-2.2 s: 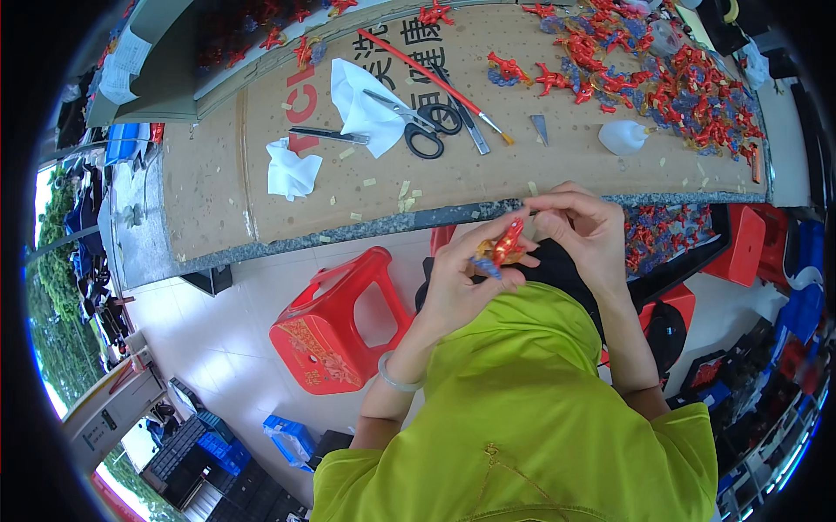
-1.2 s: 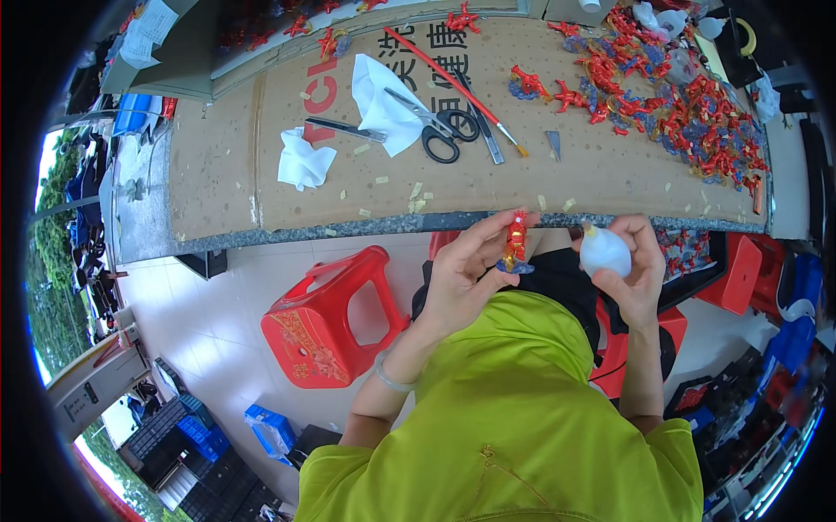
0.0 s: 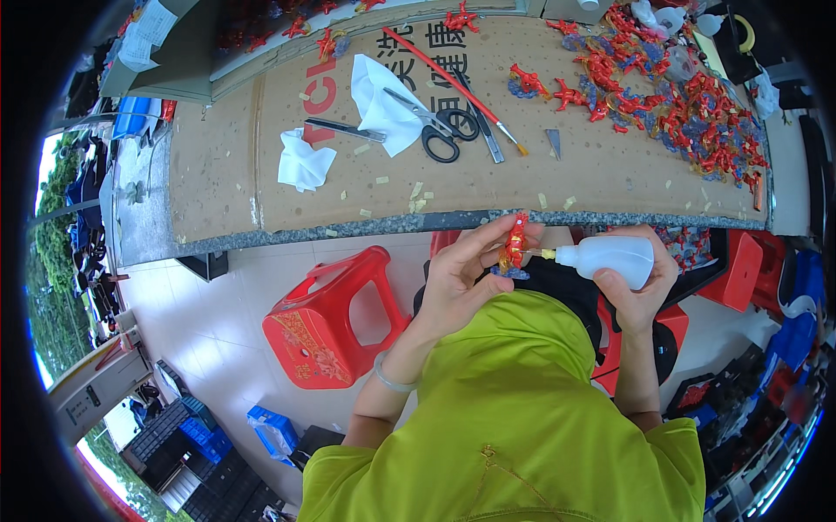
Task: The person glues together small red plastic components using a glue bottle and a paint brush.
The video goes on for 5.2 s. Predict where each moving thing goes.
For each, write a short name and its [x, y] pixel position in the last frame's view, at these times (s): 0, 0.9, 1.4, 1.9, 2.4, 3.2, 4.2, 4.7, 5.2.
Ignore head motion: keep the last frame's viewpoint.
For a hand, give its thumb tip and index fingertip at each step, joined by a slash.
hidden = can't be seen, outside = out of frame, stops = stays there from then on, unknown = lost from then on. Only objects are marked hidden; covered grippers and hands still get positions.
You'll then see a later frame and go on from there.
red plastic figurine with blue base and yellow trim: [513, 248] [512, 246] [501, 249] [514, 246] [530, 254] [524, 277] [522, 290] [512, 272] [506, 260]
white glue bottle with yellow nozzle: [609, 260] [638, 247] [642, 164] stops
left hand: [516, 290]/[516, 210] [511, 295]/[515, 212] [506, 307]/[500, 214] [533, 289]/[499, 212] [517, 281]/[501, 225] [506, 264]/[512, 262] [510, 282]/[511, 285] [488, 270]/[482, 241] [485, 272]/[488, 228]
right hand: [597, 271]/[609, 236] [626, 267]/[629, 220] [628, 166]/[636, 142] [587, 261]/[620, 226] [539, 263]/[536, 241] [546, 272]/[538, 264] [549, 286]/[539, 279] [541, 285]/[532, 270] [524, 285]/[526, 263]

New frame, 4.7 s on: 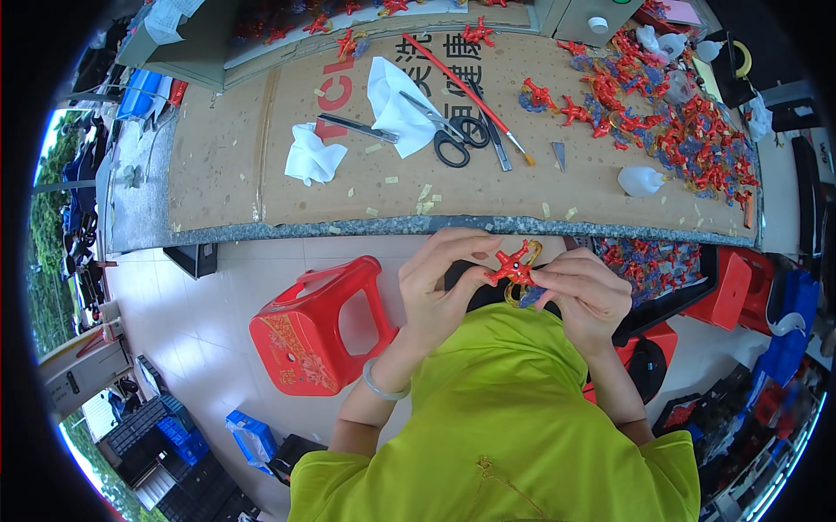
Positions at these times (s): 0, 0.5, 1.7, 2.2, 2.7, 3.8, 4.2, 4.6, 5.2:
red plastic figurine with blue base and yellow trim: [519, 273] [513, 261] [518, 276] [530, 290] [521, 270] stops
white glue bottle with yellow nozzle: [640, 180] [640, 180] [640, 180] [640, 180] [640, 180] [602, 282] [595, 284] stops
left hand: [495, 271]/[492, 240] [493, 271]/[497, 229] [518, 281]/[516, 256] [522, 290]/[520, 261] [510, 273]/[519, 244] [512, 273]/[523, 238] [512, 275]/[525, 241] stops
right hand: [545, 288]/[539, 270] [528, 288]/[533, 264] [530, 263]/[531, 255] [534, 251]/[535, 249] [645, 205]/[675, 193] [588, 298]/[607, 262] [578, 300]/[601, 265] stops

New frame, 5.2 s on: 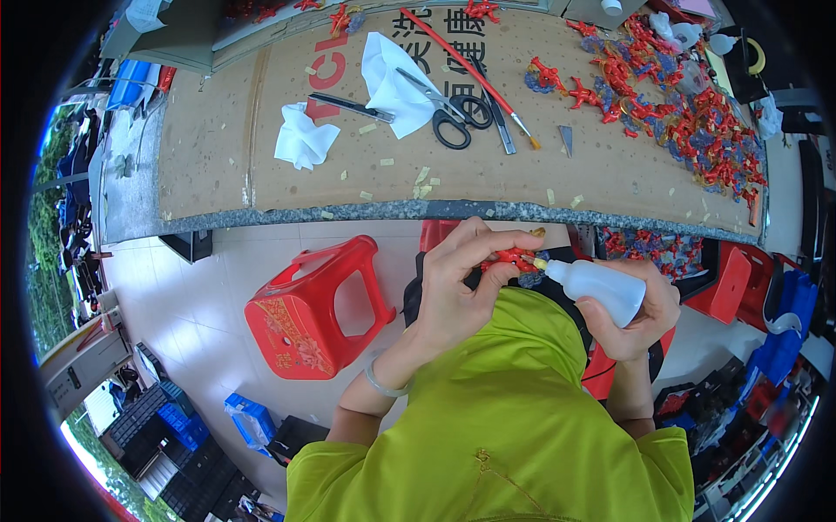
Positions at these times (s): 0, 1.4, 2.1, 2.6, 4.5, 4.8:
red plastic figurine with blue base and yellow trim: [520, 261] [520, 250] [521, 267] [517, 261] [504, 279] [502, 284]
white glue bottle with yellow nozzle: [600, 287] [633, 170] stops
left hand: [511, 270]/[529, 237] [509, 250]/[504, 227] [514, 263]/[518, 251] [514, 258]/[513, 245] [512, 273]/[513, 261] [514, 282]/[518, 270]
right hand: [578, 299]/[604, 263] [649, 200]/[677, 182] [540, 259]/[546, 254] [538, 254]/[543, 250] [522, 297]/[533, 275] [523, 305]/[536, 285]

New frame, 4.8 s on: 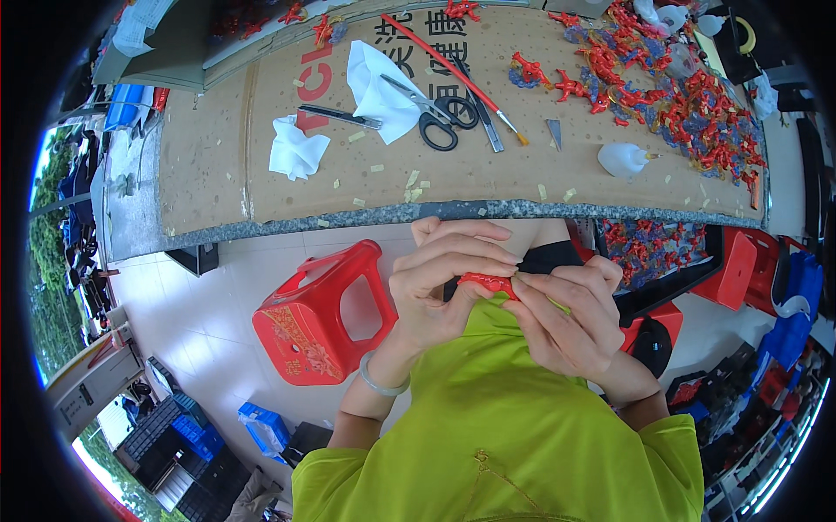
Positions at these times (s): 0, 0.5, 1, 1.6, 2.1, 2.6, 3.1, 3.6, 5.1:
red plastic figurine with blue base and yellow trim: [492, 283] [496, 263] [502, 262] [501, 267] [502, 258] [502, 271] [504, 264] [500, 260] [508, 318]
left hand: [504, 280]/[508, 269] [499, 257]/[497, 256] [504, 256]/[503, 249] [510, 272]/[501, 261] [500, 254]/[507, 248] [510, 276]/[503, 261] [505, 271]/[499, 255] [487, 258]/[508, 241] [522, 348]/[518, 295]
right hand: [516, 303]/[525, 282] [519, 261]/[524, 251] [523, 259]/[527, 249] [519, 271]/[527, 258] [523, 253]/[527, 247] [519, 283]/[528, 263] [523, 267]/[530, 252] [522, 256]/[524, 231] [524, 327]/[537, 293]

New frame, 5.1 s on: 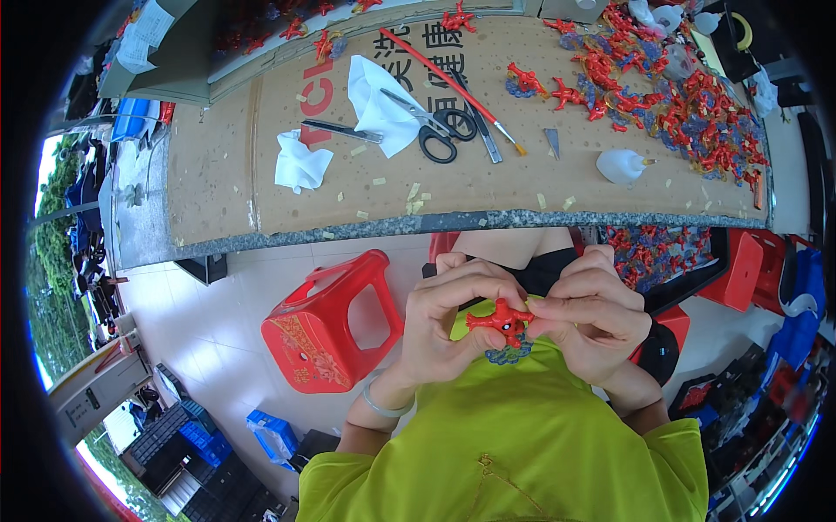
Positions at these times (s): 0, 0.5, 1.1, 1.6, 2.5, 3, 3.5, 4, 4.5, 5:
red plastic figurine with blue base and yellow trim: [504, 328] [499, 322] [492, 285] [489, 283] [495, 279] [498, 282] [496, 279] [490, 280] [495, 288] [497, 289]
left hand: [517, 357]/[515, 304] [512, 348]/[512, 298] [472, 278]/[508, 267] [473, 273]/[492, 269] [490, 283]/[501, 260] [484, 276]/[509, 266] [495, 281]/[502, 257] [495, 285]/[488, 255] [508, 300]/[492, 264] [516, 302]/[494, 270]
right hand: [521, 336]/[531, 302] [517, 337]/[527, 299] [520, 286]/[521, 261] [521, 272]/[516, 253] [527, 273]/[526, 254] [530, 274]/[522, 259] [524, 267]/[533, 251] [527, 268]/[533, 245] [524, 274]/[531, 260] [528, 273]/[535, 262]

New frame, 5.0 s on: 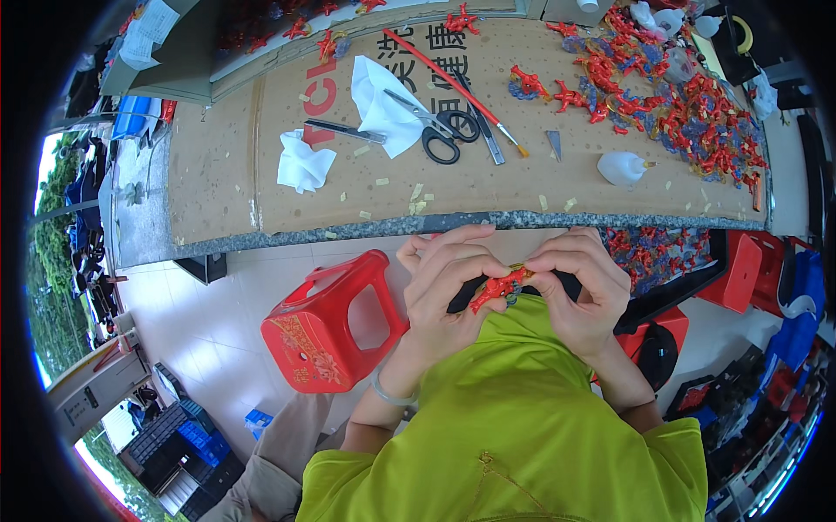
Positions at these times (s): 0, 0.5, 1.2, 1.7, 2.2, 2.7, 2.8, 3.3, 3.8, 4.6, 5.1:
red plastic figurine with blue base and yellow trim: [500, 288] [496, 290] [499, 298] [493, 293] [495, 281] [495, 294] [493, 296] [486, 323] [495, 319] [496, 279] [510, 276]
left hand: [519, 302]/[498, 270] [521, 310]/[492, 271] [508, 313]/[507, 280] [502, 306]/[503, 275] [504, 292]/[496, 262] [491, 283]/[494, 279] [490, 288]/[494, 282] [488, 314]/[488, 310] [491, 310]/[492, 298] [496, 282]/[491, 238] [501, 271]/[505, 241]
right hand: [530, 273]/[537, 263] [524, 279]/[535, 274] [530, 280]/[526, 273] [528, 275]/[526, 267] [523, 273]/[528, 264] [520, 281]/[519, 268] [521, 285]/[519, 270] [518, 315]/[519, 305] [525, 298]/[523, 289] [606, 217]/[647, 194] [610, 172]/[629, 145]

